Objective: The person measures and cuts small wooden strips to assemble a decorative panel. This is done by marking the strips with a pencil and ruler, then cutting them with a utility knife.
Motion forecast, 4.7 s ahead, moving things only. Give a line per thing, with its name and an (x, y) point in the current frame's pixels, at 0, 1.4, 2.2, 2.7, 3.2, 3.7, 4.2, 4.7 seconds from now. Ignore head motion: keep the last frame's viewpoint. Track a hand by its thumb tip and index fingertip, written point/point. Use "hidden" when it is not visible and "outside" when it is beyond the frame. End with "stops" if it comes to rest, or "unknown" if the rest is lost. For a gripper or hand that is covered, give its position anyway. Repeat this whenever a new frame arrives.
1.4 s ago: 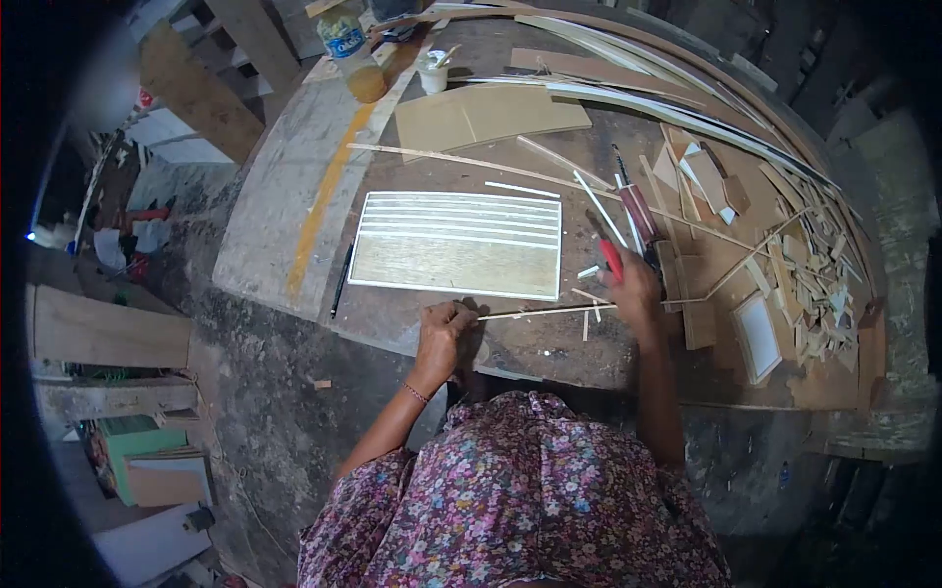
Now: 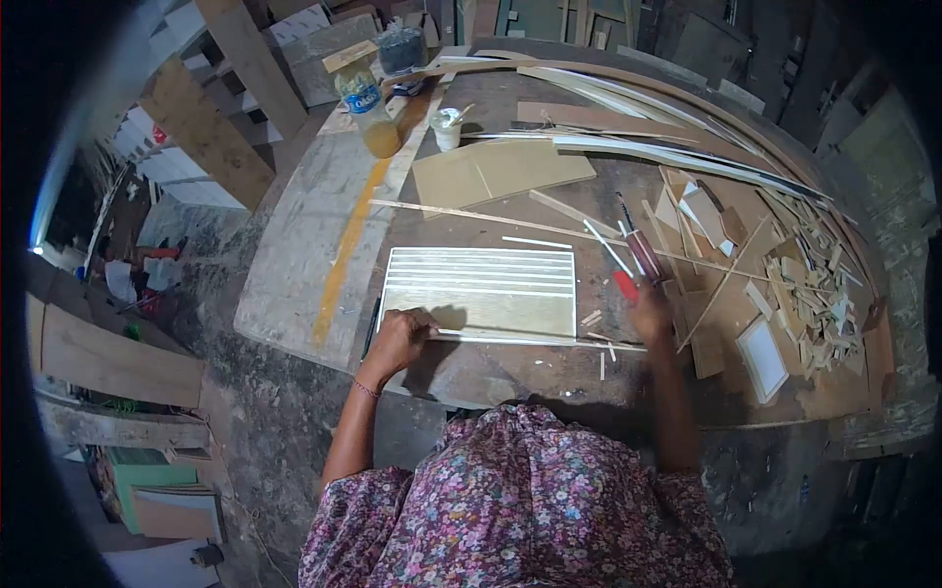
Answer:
red utility knife: (624, 284) (640, 270) stops
long thin pale wooden strip with a kink: (567, 343) (522, 308) (509, 301) (540, 301) (564, 303) stops
left hand: (428, 332)/(432, 328) (461, 330)/(441, 304) (446, 320)/(430, 298) stops
right hand: (630, 302)/(637, 282) (539, 307)/(535, 305) (524, 303)/(522, 299) (553, 298)/(551, 288) (605, 325)/(616, 301) (643, 309)/(657, 289) (636, 331)/(644, 302) (580, 302)/(585, 301)

